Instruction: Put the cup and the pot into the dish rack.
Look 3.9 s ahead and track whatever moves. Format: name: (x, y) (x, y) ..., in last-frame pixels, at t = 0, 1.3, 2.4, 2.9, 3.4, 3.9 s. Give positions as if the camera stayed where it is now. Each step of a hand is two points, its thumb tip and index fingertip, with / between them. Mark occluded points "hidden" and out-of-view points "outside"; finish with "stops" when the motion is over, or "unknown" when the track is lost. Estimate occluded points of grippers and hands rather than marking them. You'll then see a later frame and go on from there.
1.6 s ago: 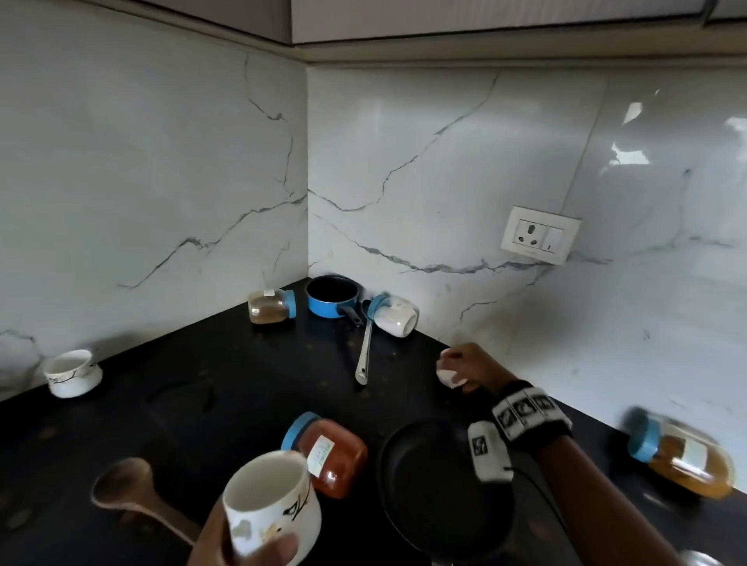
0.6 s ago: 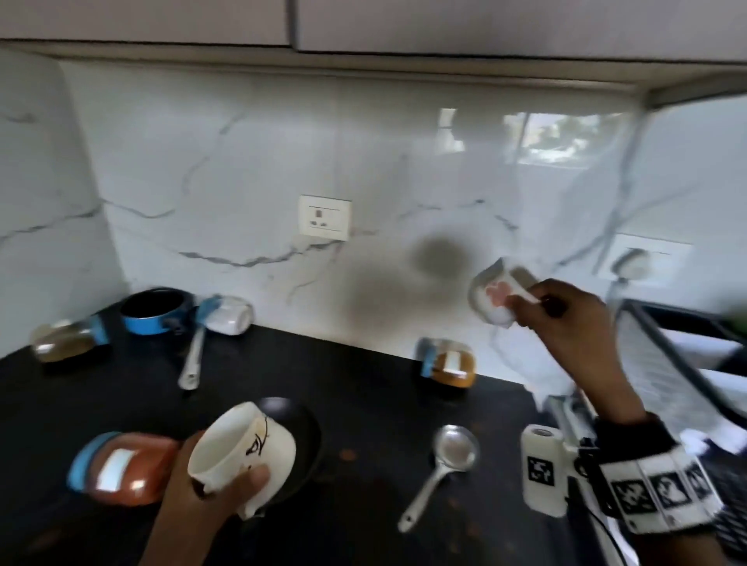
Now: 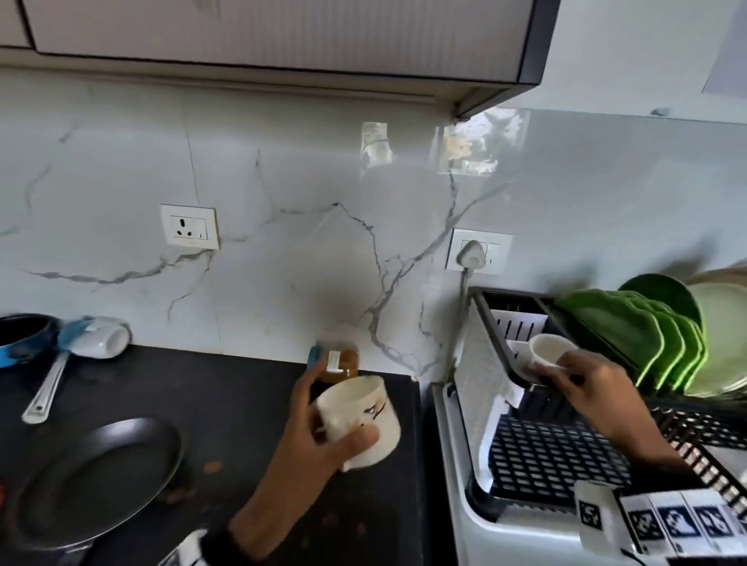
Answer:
white mug with black markings: (358, 421) hidden hidden hidden hidden (390, 327)
white cup with red flower: (551, 354) hidden hidden hidden hidden (416, 361)
small white cup with dark lines: outside outside outside outside outside (232, 414)

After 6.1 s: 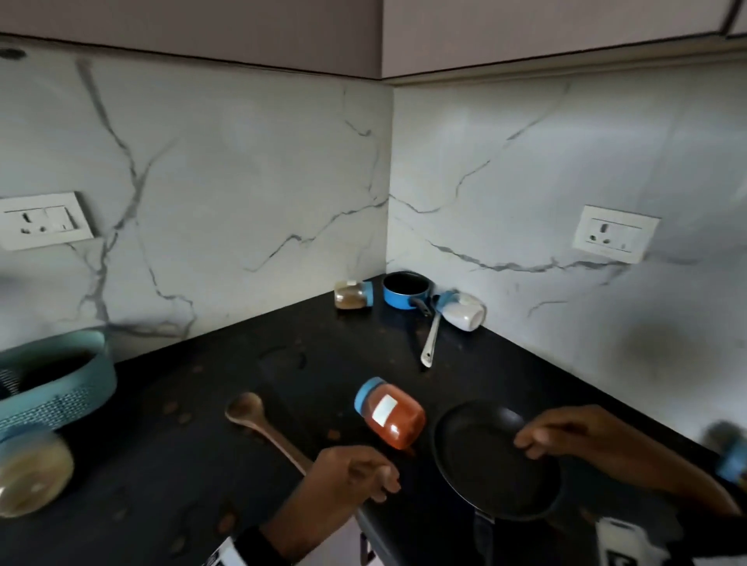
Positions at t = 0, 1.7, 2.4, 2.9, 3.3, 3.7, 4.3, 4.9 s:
blue frying pan with black interior: (495, 461) hidden hidden hidden outside outside stops

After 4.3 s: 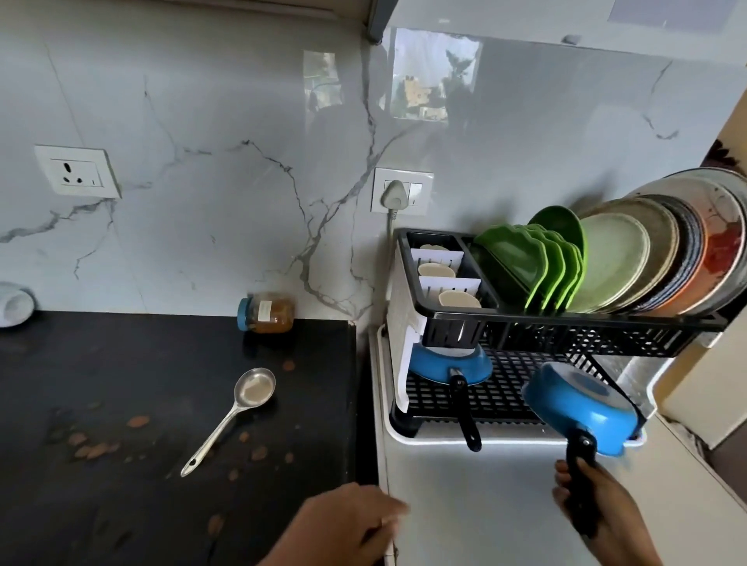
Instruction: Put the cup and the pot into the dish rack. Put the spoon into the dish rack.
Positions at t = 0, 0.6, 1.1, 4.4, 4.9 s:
blue saucepan: (580, 406) (522, 350) (520, 355) hidden (519, 356)
long steel serving spoon: outside outside outside (94, 378) hidden
left hand: (411, 504)/(426, 476) outside (266, 515)/(283, 479) unknown
right hand: (566, 460)/(565, 455) (534, 371)/(528, 383) (528, 369)/(539, 379) (149, 420)/(149, 436) unknown

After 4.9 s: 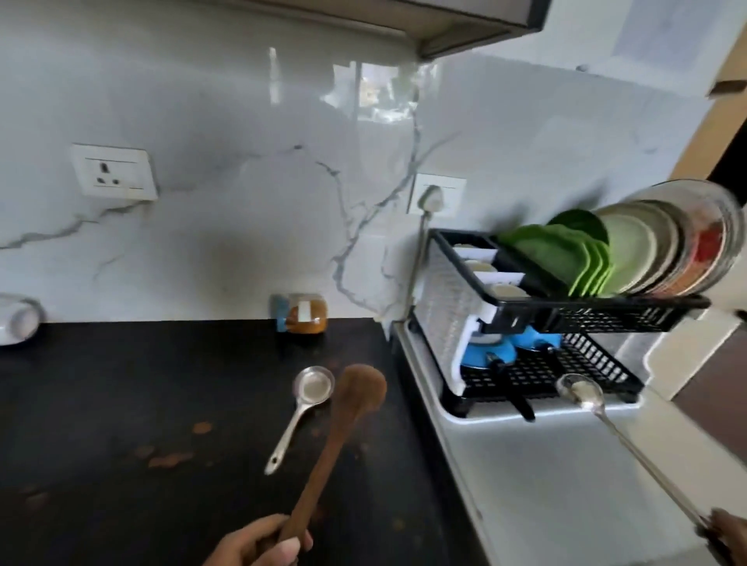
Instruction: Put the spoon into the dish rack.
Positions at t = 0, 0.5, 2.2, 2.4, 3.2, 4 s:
wooden spoon: hidden (425, 446) hidden (646, 408) hidden (627, 352)
short steel ladle: (299, 412) (299, 412) (300, 407) (296, 407) (306, 394) (456, 414)

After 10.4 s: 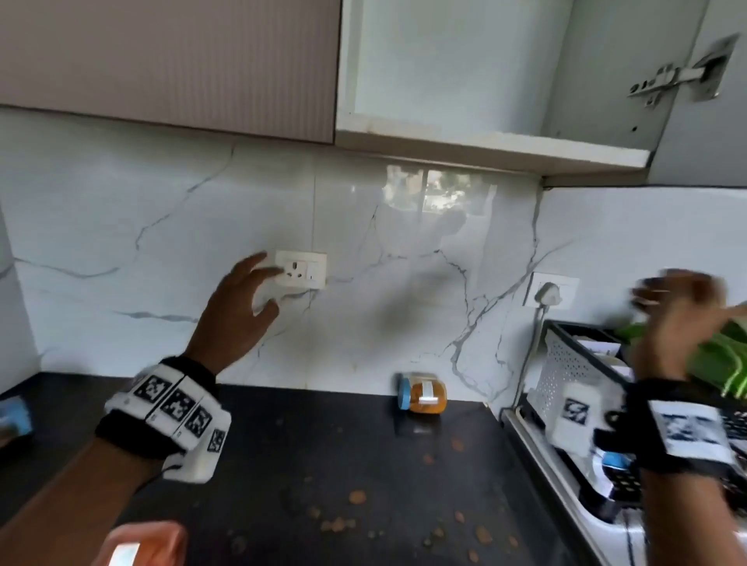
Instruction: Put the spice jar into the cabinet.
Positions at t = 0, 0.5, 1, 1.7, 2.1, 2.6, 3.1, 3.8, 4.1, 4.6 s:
blue-lidded jar of red chilli powder: (140, 546) (140, 546) (140, 546) (140, 546) outside (150, 398) (422, 65) (382, 64) (381, 35) (381, 35)
blue-lidded jar of yellow-brown masala: (421, 393) (420, 389) (384, 373) outside outside outside (102, 224) (246, 171) (258, 163) (347, 120)

